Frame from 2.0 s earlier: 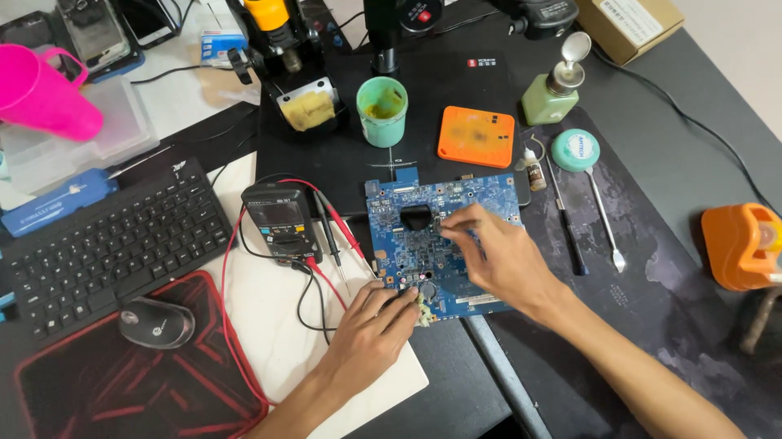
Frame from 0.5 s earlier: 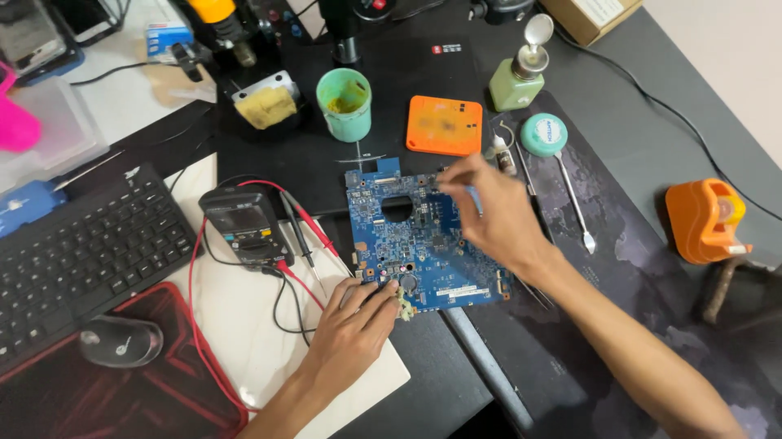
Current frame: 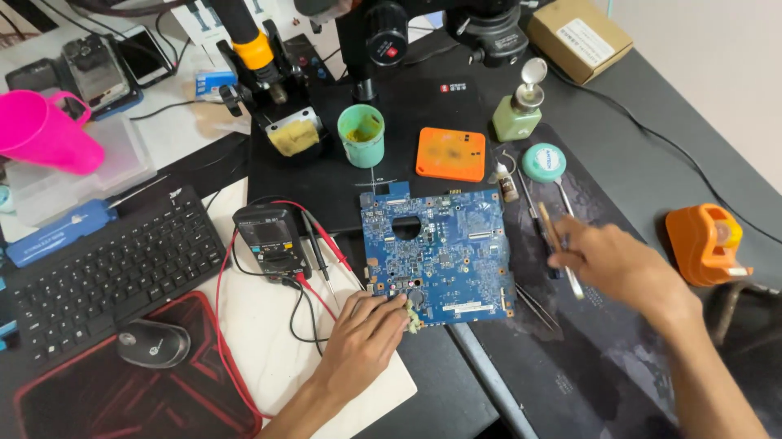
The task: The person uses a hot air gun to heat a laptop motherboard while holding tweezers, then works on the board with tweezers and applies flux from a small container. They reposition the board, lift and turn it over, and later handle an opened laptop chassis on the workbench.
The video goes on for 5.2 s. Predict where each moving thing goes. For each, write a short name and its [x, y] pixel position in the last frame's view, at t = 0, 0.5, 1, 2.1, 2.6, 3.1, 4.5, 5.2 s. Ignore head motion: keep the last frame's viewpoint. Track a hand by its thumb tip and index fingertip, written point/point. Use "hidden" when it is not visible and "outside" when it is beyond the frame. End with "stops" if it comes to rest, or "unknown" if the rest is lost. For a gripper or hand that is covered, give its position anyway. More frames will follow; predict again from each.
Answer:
blue laptop motherboard: [436, 257] [420, 244] [420, 244] [420, 244] [410, 235] [412, 235] [420, 235] [417, 229]
yellowish cotton wad: [413, 318] [422, 289] [397, 231] [436, 210] [417, 202] [413, 211] [420, 207] [423, 204]
left hand: [403, 328]/[401, 315] [412, 291]/[408, 284] [393, 238]/[393, 235] [390, 267]/[390, 251] [404, 314]/[393, 286] [412, 331]/[396, 292] [409, 319]/[401, 287] [405, 314]/[396, 283]
right hand: [544, 252]/[556, 237] [481, 281]/[477, 248] [406, 232]/[401, 217] [442, 212]/[437, 199] [438, 213]/[423, 202] [430, 218]/[419, 205] [429, 221]/[428, 207] [438, 212]/[434, 199]

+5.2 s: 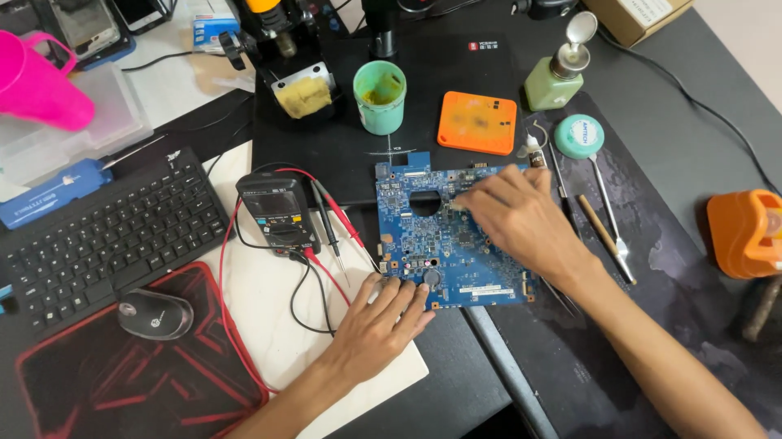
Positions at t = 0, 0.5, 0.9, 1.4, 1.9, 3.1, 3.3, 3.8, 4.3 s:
yellowish cotton wad: [455, 205] [449, 212] [451, 211] [461, 173] [459, 194] [473, 180] [473, 177] [475, 176] [473, 186]
right hand: [471, 215]/[467, 200] [462, 221]/[455, 209] [465, 220]/[460, 210] [469, 185]/[469, 175] [467, 202]/[469, 190] [480, 194]/[480, 181] [483, 191]/[482, 177] [488, 187]/[487, 177] [483, 189]/[490, 185]

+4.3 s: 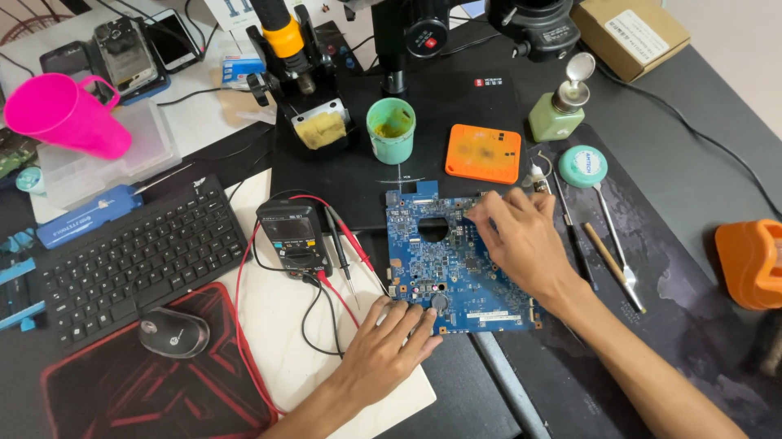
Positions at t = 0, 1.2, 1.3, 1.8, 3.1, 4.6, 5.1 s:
yellowish cotton wad: [469, 213] [487, 203] [486, 196] [474, 201] [468, 210] [551, 209] hidden
left hand: [438, 346]/[432, 313] [436, 347]/[431, 313] [431, 343]/[425, 311] [432, 346]/[425, 314] [428, 351]/[421, 319] [429, 346]/[422, 324] [429, 321]/[423, 299]
right hand: [479, 216]/[486, 212] [500, 214]/[508, 207] [500, 204]/[515, 196] [481, 212]/[489, 207] [475, 218]/[485, 211] [557, 203]/[570, 194] [550, 217]/[560, 219]

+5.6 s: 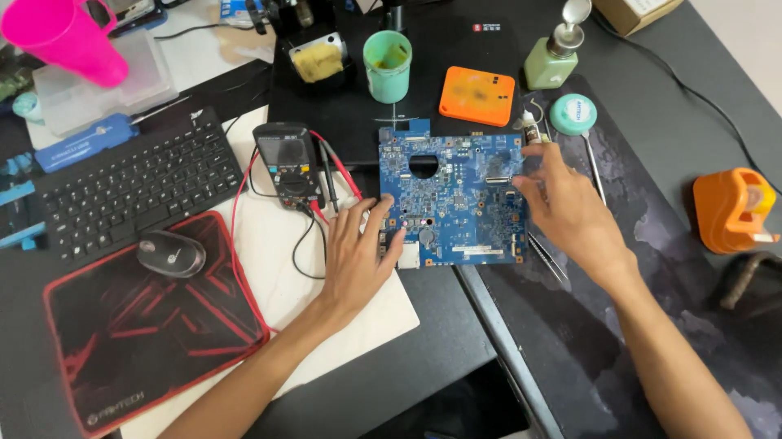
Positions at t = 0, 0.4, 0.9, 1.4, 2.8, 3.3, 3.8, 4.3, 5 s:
blue laptop motherboard: [452, 200] [452, 214] [500, 193] [381, 164] [402, 143] [411, 156] [415, 161] [404, 152] [380, 165]
left hand: [399, 237]/[388, 203] [391, 243]/[386, 214] [399, 206]/[407, 172] [407, 163]/[460, 168] [398, 161]/[445, 163] [394, 171]/[442, 173] [390, 169]/[444, 174] [391, 174]/[432, 175] [369, 167]/[407, 154]
right hand: [518, 183]/[528, 153] [525, 186]/[532, 153] [607, 186]/[653, 134] [551, 148]/[542, 121] [496, 174]/[480, 174] [505, 184]/[490, 184] [508, 193]/[492, 187] [499, 178]/[486, 183] [489, 185]/[477, 158]

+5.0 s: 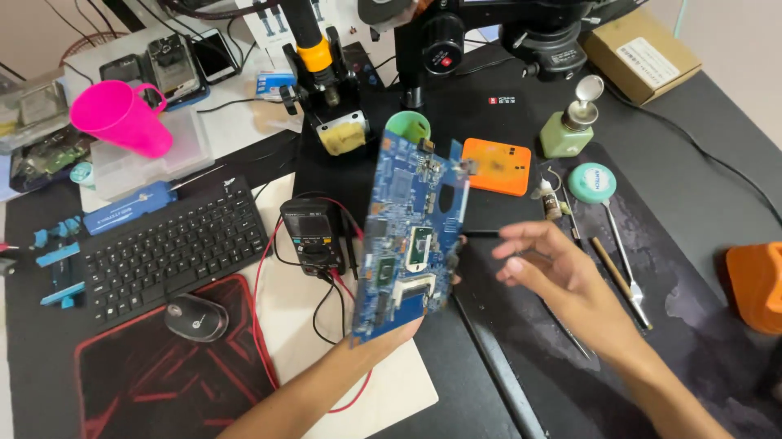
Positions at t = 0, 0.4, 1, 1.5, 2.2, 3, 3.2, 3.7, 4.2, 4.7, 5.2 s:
blue laptop motherboard: [409, 238] [485, 253] [502, 220] [485, 259] [493, 270] [516, 291] [529, 300] [611, 368] [693, 434] outside outside
left hand: [399, 240]/[436, 229] [419, 225]/[432, 211] [396, 212]/[411, 193] [407, 221]/[414, 226] [426, 224]/[434, 230] [458, 232]/[466, 234] [467, 237]/[474, 237] [560, 280]/[568, 283] [633, 350]/[637, 355] [642, 395]/[645, 383] [703, 421]/[728, 384]
right hand: [515, 268]/[504, 239] [544, 298]/[521, 254] [601, 222]/[571, 198] [567, 266]/[555, 271] [596, 230]/[600, 223] [582, 267]/[563, 261] [599, 282]/[581, 274] [723, 372]/[692, 363] outside outside outside

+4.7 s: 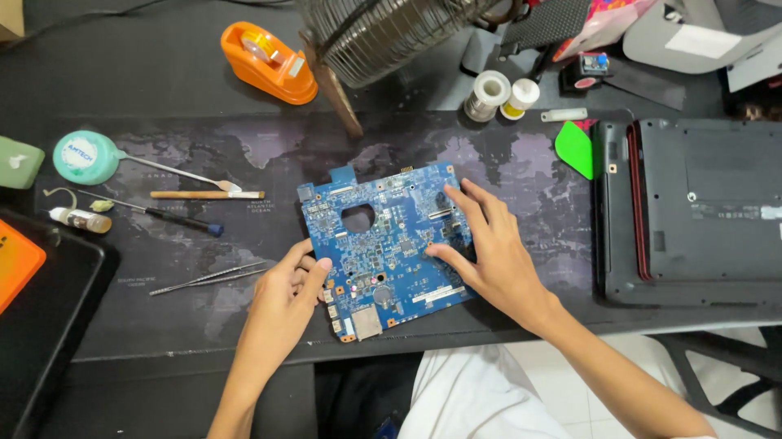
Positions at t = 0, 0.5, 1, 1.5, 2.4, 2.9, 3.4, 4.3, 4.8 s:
blue laptop motherboard: [390, 250] [426, 220] [444, 216] [623, 232] outside outside outside outside outside
left hand: [329, 264]/[329, 245] [359, 238]/[347, 189] [374, 232]/[357, 171] [532, 266]/[517, 194] [757, 247]/[780, 238] [751, 241]/[773, 236] [746, 247]/[768, 238] [738, 247]/[768, 239] [740, 252]/[768, 243]
right hand: [432, 251]/[452, 188] [475, 223]/[499, 177] [523, 222]/[551, 180] [730, 239]/[741, 200] outside outside outside unknown

